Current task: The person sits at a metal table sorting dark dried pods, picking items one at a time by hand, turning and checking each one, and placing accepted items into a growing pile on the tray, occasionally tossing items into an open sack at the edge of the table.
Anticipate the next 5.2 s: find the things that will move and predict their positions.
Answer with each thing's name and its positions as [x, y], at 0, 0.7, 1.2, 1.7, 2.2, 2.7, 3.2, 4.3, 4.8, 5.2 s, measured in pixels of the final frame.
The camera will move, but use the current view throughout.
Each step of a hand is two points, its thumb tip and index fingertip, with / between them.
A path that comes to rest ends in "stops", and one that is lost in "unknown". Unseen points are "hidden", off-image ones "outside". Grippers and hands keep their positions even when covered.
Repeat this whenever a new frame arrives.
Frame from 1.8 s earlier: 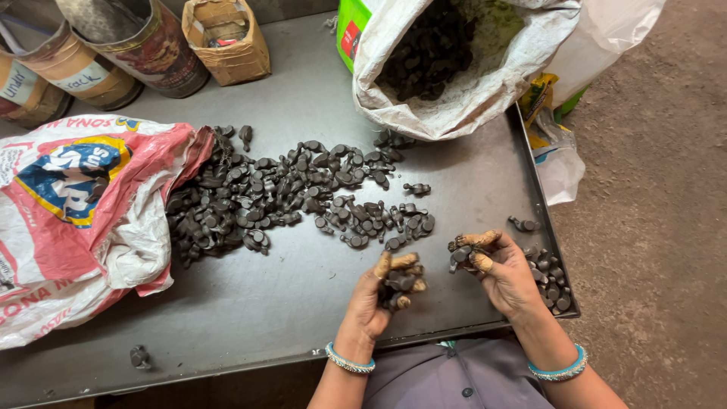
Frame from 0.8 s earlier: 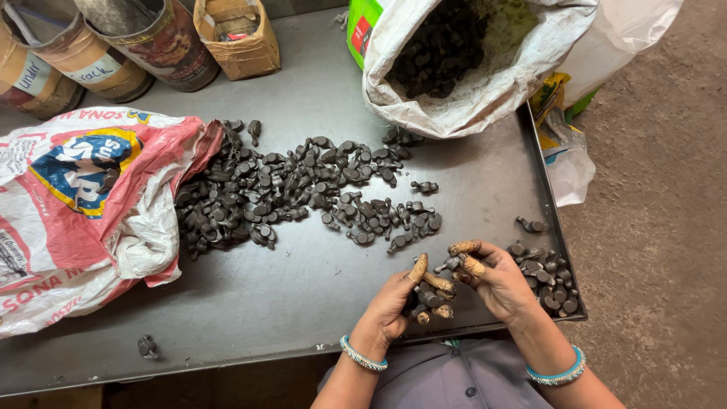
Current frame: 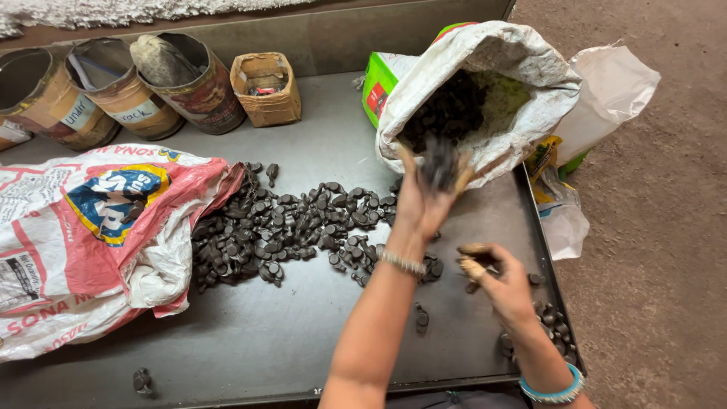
handful of dark pods: hidden hidden [404, 266] [401, 327] [407, 336] [386, 329] [389, 331] [385, 312] [393, 308] [380, 313]
small bunch of dark pods: hidden [435, 257] [460, 299] [438, 321] [446, 322] [433, 296] [452, 324] [530, 322] [604, 322] [439, 312]
left hand: [403, 143]/[441, 134] [429, 208]/[417, 191] [425, 268]/[426, 249] [412, 319]/[410, 310] [413, 317]/[414, 310] [402, 313]/[401, 309] [413, 336]/[390, 304] [400, 315]/[393, 291] [411, 309]/[402, 281] [392, 310]/[389, 288]
right hand: [466, 263]/[465, 249] [434, 265]/[431, 246] [456, 307]/[466, 283] [450, 324]/[444, 308] [456, 305]/[450, 312] [438, 312]/[428, 287] [452, 332]/[450, 310] [536, 325]/[522, 308] [575, 322]/[594, 309] [429, 325]/[429, 301]

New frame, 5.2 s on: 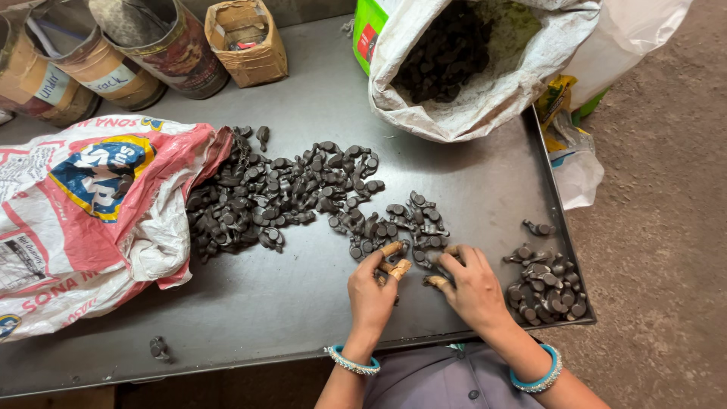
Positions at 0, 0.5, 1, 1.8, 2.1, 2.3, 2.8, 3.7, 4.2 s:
handful of dark pods: [386, 273] hidden hidden [397, 276] [395, 277] [396, 278] [407, 284] [395, 278] [427, 290]
small bunch of dark pods: [445, 268] [599, 271] [585, 264] [458, 266] [464, 268] [462, 267] [463, 268] [462, 242] [462, 257]
left hand: [398, 269]/[394, 248] [431, 256]/[423, 240] [422, 255]/[417, 252] [407, 264]/[408, 256] [406, 265]/[408, 259] [408, 266]/[410, 260] [421, 270]/[425, 264] [411, 266]/[411, 256] [440, 278]/[440, 275]
right hand: [436, 282]/[435, 258] [577, 276]/[585, 265] [562, 271]/[572, 255] [459, 267]/[457, 246] [472, 265]/[454, 249] [469, 269]/[455, 248] [468, 267]/[462, 246] [457, 236]/[456, 220] [462, 247]/[462, 239]

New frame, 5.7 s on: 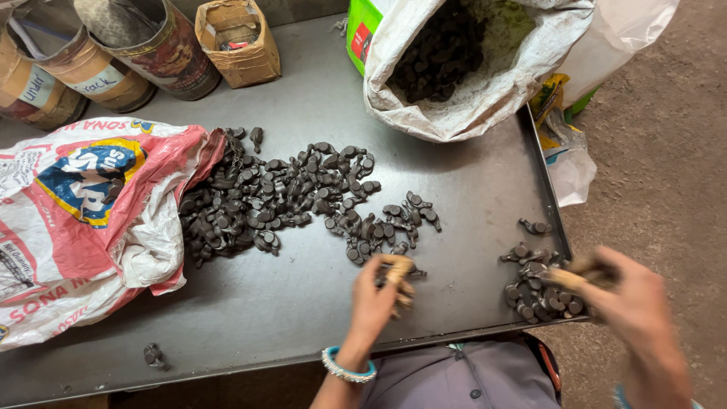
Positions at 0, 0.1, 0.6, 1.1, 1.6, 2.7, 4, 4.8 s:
handful of dark pods: [392, 284] [361, 275] [354, 271] [383, 267] [416, 280] hidden [382, 281] [395, 280]
small bunch of dark pods: [591, 274] [638, 288] [546, 265] [455, 242] [451, 268] [622, 268] [431, 226] [464, 261]
left hand: [399, 269]/[404, 264] [365, 266]/[364, 251] [357, 263]/[344, 249] [386, 255]/[376, 245] [431, 266]/[429, 262] [425, 261]/[417, 253] [399, 267]/[399, 254] [407, 272]/[406, 254]
right hand: [566, 279]/[577, 279] [621, 298]/[628, 289] [436, 229]/[440, 204] [458, 248]/[451, 227] [456, 264]/[445, 249] [599, 272]/[611, 269] [436, 238]/[424, 215] [463, 266]/[470, 241]

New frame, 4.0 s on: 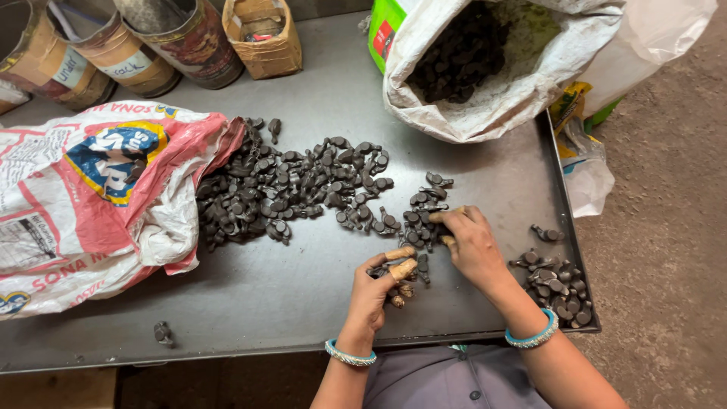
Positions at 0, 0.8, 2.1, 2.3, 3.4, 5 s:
handful of dark pods: [389, 278] [401, 278] [399, 279] [407, 277] [402, 280] hidden
small bunch of dark pods: [441, 227] [472, 264] [595, 284] [651, 314] [467, 267] [478, 264]
left hand: [406, 265]/[406, 253] [414, 271]/[413, 253] [411, 272]/[404, 256] [421, 273]/[412, 260] [420, 269]/[421, 257] [528, 354]/[564, 308]
right hand: [444, 239]/[434, 216] [470, 268]/[479, 245] [572, 298]/[580, 280] [650, 324]/[658, 307] [473, 270]/[473, 253] [470, 267]/[468, 250]

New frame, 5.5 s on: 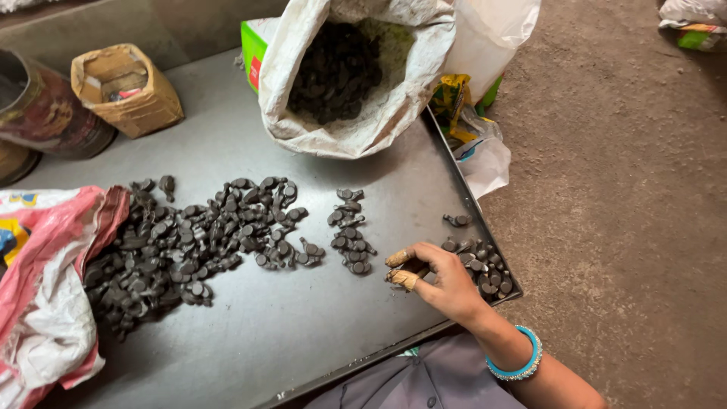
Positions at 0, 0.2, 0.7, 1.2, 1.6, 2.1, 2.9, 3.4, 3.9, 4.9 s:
heap of dark pods: [201, 241] [201, 241] [201, 241] [201, 241] [201, 241] [202, 235] [259, 256] [300, 234] stops
small bunch of dark pods: [407, 270] [401, 253] hidden hidden hidden hidden hidden hidden hidden hidden
right hand: [396, 276]/[393, 263] [387, 261]/[386, 247] [365, 71]/[370, 32] [366, 53]/[357, 31] [392, 85]/[395, 62] [220, 247]/[203, 217] [238, 307]/[212, 270] [350, 253]/[333, 227] [398, 292]/[388, 282] [399, 278]/[385, 274]

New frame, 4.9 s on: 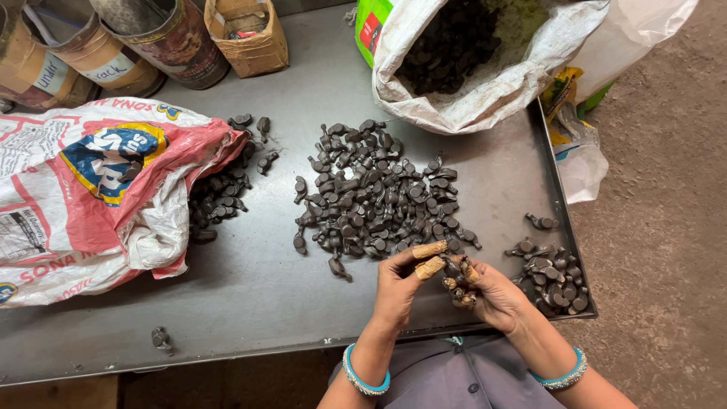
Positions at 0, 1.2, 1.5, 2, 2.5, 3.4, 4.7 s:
handful of dark pods: hidden [371, 264] [379, 270] [418, 295] [386, 284] hidden [404, 283]
small bunch of dark pods: [457, 276] [447, 267] [461, 268] [474, 272] [474, 274] [655, 274] [450, 271]
left hand: [437, 267]/[437, 248] [360, 252]/[360, 242] [370, 256]/[371, 247] [401, 257]/[429, 274] [378, 251]/[393, 262] [400, 269]/[401, 252] [427, 278]/[425, 265]
right hand: [457, 266]/[442, 259] [451, 266]/[452, 254] [469, 262]/[459, 251] [459, 275]/[459, 255] [455, 279]/[463, 258] [629, 273]/[652, 264] [460, 278]/[454, 251]

